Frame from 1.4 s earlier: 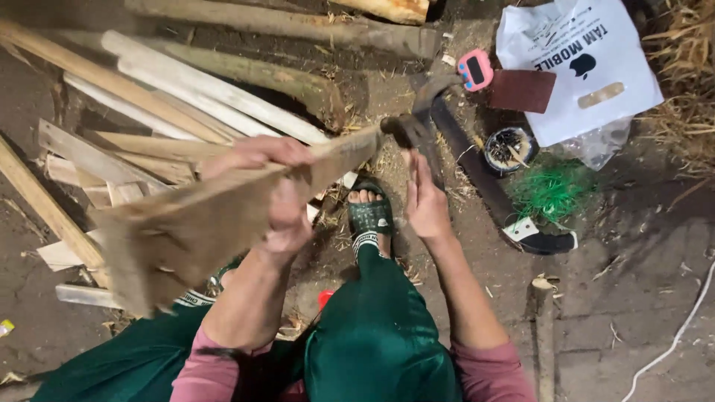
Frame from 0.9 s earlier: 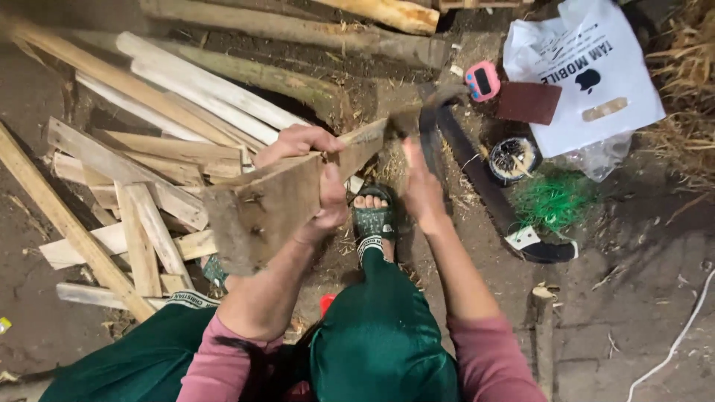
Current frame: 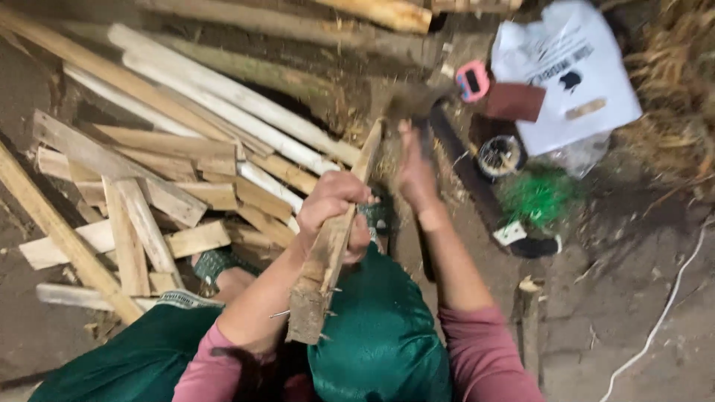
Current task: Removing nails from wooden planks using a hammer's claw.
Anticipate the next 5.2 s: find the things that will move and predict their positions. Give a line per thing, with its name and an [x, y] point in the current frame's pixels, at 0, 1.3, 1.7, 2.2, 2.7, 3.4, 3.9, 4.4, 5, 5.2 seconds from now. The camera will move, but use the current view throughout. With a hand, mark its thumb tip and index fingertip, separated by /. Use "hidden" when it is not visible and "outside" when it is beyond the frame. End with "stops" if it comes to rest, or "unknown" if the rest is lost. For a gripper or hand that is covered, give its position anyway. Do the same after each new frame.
wooden plank with nails: [338, 223] [241, 156] [254, 140] [256, 166] [222, 172] [241, 174] [240, 182] [236, 185] [241, 189] [246, 189]
claw hammer: [418, 184] [413, 185] [439, 194] [427, 189] [408, 153] [350, 127] [338, 114] [349, 108] [337, 120] [319, 116]
left hand: [365, 219]/[347, 215] [219, 149]/[183, 129] [146, 148]/[117, 173] [325, 172]/[324, 148] [279, 133]/[270, 106] [294, 134]/[282, 112] [289, 137]/[270, 114] [287, 142]/[269, 122] [291, 142]/[276, 120] [298, 150]/[282, 121]
right hand: [403, 152]/[409, 123] [400, 172]/[406, 143] [439, 166]/[431, 143] [419, 177]/[427, 146] [401, 139]/[406, 109] [337, 123]/[325, 86] [308, 94]/[304, 58] [310, 91]/[298, 66] [301, 105]/[298, 66] [295, 109]/[289, 61]

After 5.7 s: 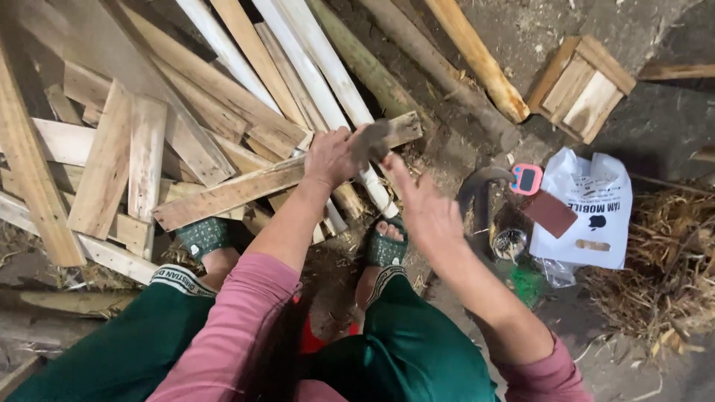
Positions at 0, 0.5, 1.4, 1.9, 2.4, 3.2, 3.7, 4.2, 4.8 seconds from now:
wooden plank with nails: [288, 173] [288, 171] [291, 171] [289, 169] [287, 174] [282, 176] [282, 174] [282, 169] [312, 184]
claw hammer: [422, 212] [438, 207] [501, 190] [471, 202] [454, 214] [458, 223] [415, 222] [430, 215] [497, 270]
left hand: [364, 159]/[366, 132] [365, 161]/[367, 128] [368, 155]/[370, 128] [367, 154]/[368, 131] [365, 155]/[366, 140] [364, 160]/[365, 133] [359, 161]/[357, 134] [357, 160]/[356, 136] [384, 169]/[379, 172]
right hand: [419, 195]/[399, 158] [426, 189]/[409, 149] [458, 181]/[457, 133] [447, 178]/[454, 134] [433, 187]/[444, 144] [441, 197]/[427, 147] [411, 200]/[390, 160] [419, 191]/[406, 154] [497, 256]/[490, 241]

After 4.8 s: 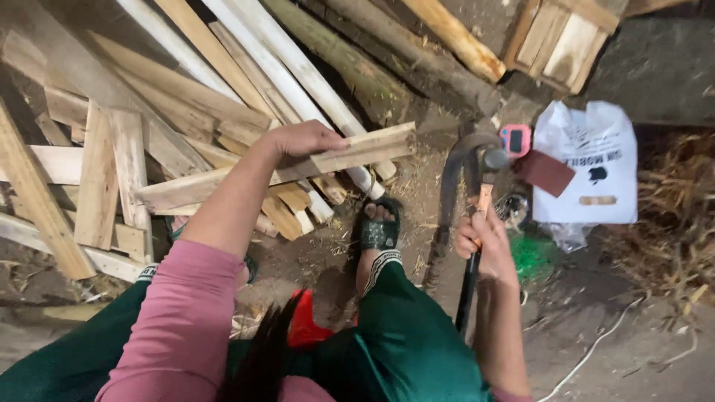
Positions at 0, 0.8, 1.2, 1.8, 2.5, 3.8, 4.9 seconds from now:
wooden plank with nails: [279, 169] [325, 188] [315, 193] [314, 183] [312, 180] [308, 195] [320, 186]
claw hammer: [478, 229] [459, 223] [456, 226] [464, 243] [463, 231] [470, 242] [487, 213]
left hand: [347, 143]/[347, 147] [399, 185]/[384, 180] [405, 196]/[406, 170] [408, 200]/[403, 172] [407, 197]/[403, 174] [403, 208]/[404, 174] [475, 232]/[507, 220]
right hand: [476, 215]/[468, 201] [454, 203]/[453, 195] [444, 197]/[444, 190] [445, 213]/[448, 208] [448, 198]/[446, 190] [507, 314]/[494, 282] [521, 263]/[523, 262]

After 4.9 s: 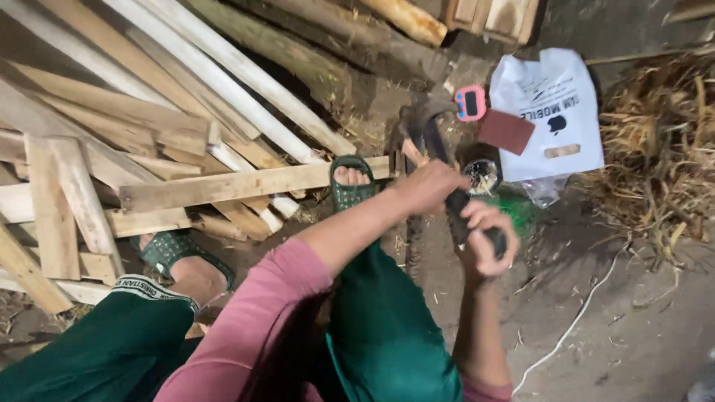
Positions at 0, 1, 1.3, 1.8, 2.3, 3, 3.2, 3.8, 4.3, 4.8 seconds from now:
wooden plank with nails: [259, 183] [261, 187] [270, 191] [237, 213] [281, 208] [276, 209] [276, 204] [277, 204] [274, 209] [296, 210]
claw hammer: [441, 184] [445, 166] [422, 102] [427, 221] [439, 230] [427, 228] [426, 224] [440, 209] [437, 216] [445, 166]
left hand: [438, 206]/[466, 188] [321, 193]/[305, 167] [322, 189]/[304, 168] [310, 192]/[305, 168] [323, 212]/[315, 181] [327, 213]/[313, 186] [327, 212]/[313, 185] [331, 212]/[317, 182] [333, 208]/[318, 183] [336, 206]/[323, 179]
right hand: [473, 230]/[477, 229] [491, 199]/[493, 205] [467, 102]/[478, 102] [456, 257]/[468, 259] [457, 273]/[462, 268] [430, 292]/[440, 255] [425, 280]/[436, 251] [444, 263]/[450, 237] [486, 293]/[476, 278] [501, 169]/[480, 180]

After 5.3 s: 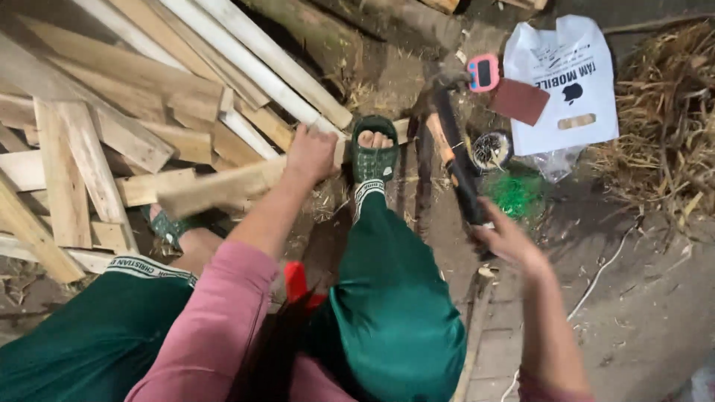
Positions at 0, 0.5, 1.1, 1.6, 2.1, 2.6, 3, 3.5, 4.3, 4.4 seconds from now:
wooden plank with nails: [287, 170] [280, 117] [289, 74] [299, 153] [303, 144] [303, 144] [303, 144] [284, 147] [285, 158] [288, 157]
claw hammer: [456, 173] [453, 173] [446, 191] [455, 189] [455, 192] [455, 195] [472, 173] [460, 164] stops
left hand: [334, 164]/[328, 148] [332, 120]/[333, 116] [353, 98]/[354, 98] [331, 159]/[341, 142] [423, 150]/[427, 145] [454, 222]/[458, 217] [473, 199]/[486, 185] [335, 159]/[332, 141] [343, 158]/[342, 138] [342, 155]/[342, 137]
right hand: [476, 227]/[479, 198] [441, 176]/[440, 163] [436, 196]/[438, 175] [445, 190]/[445, 172] [475, 230]/[461, 202] [510, 267]/[500, 240] [558, 206]/[522, 182] [540, 237]/[547, 215] [493, 216]/[486, 192] [483, 227]/[475, 220]

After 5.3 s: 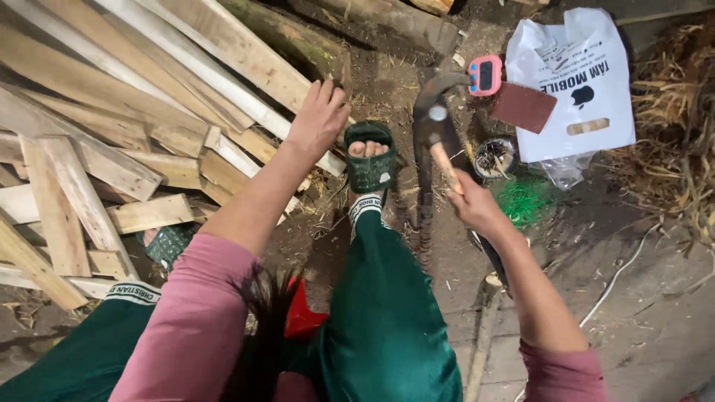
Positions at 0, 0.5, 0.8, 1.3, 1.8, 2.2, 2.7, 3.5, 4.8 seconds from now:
wooden plank with nails: [274, 74] [262, 85] [268, 78] [269, 71] [261, 71] [263, 73] [265, 83] stops
claw hammer: [461, 195] [452, 200] [442, 192] [446, 185] [454, 180] [450, 178] [452, 223] [442, 193] [388, 130]
left hand: [339, 124]/[343, 111] [337, 118]/[344, 103] [324, 122]/[327, 87] [325, 116]/[328, 86] [325, 119]/[328, 87] [321, 117]/[327, 94] [434, 160]/[451, 151] [438, 180]/[441, 181] [416, 132]/[399, 144]
right hand: [445, 198]/[444, 174] [434, 194]/[431, 175] [429, 186]/[424, 170] [437, 183]/[429, 168] [441, 178]/[440, 165] [440, 180]/[441, 166] [433, 203]/[438, 199] [551, 285]/[521, 269] [409, 162]/[410, 142]

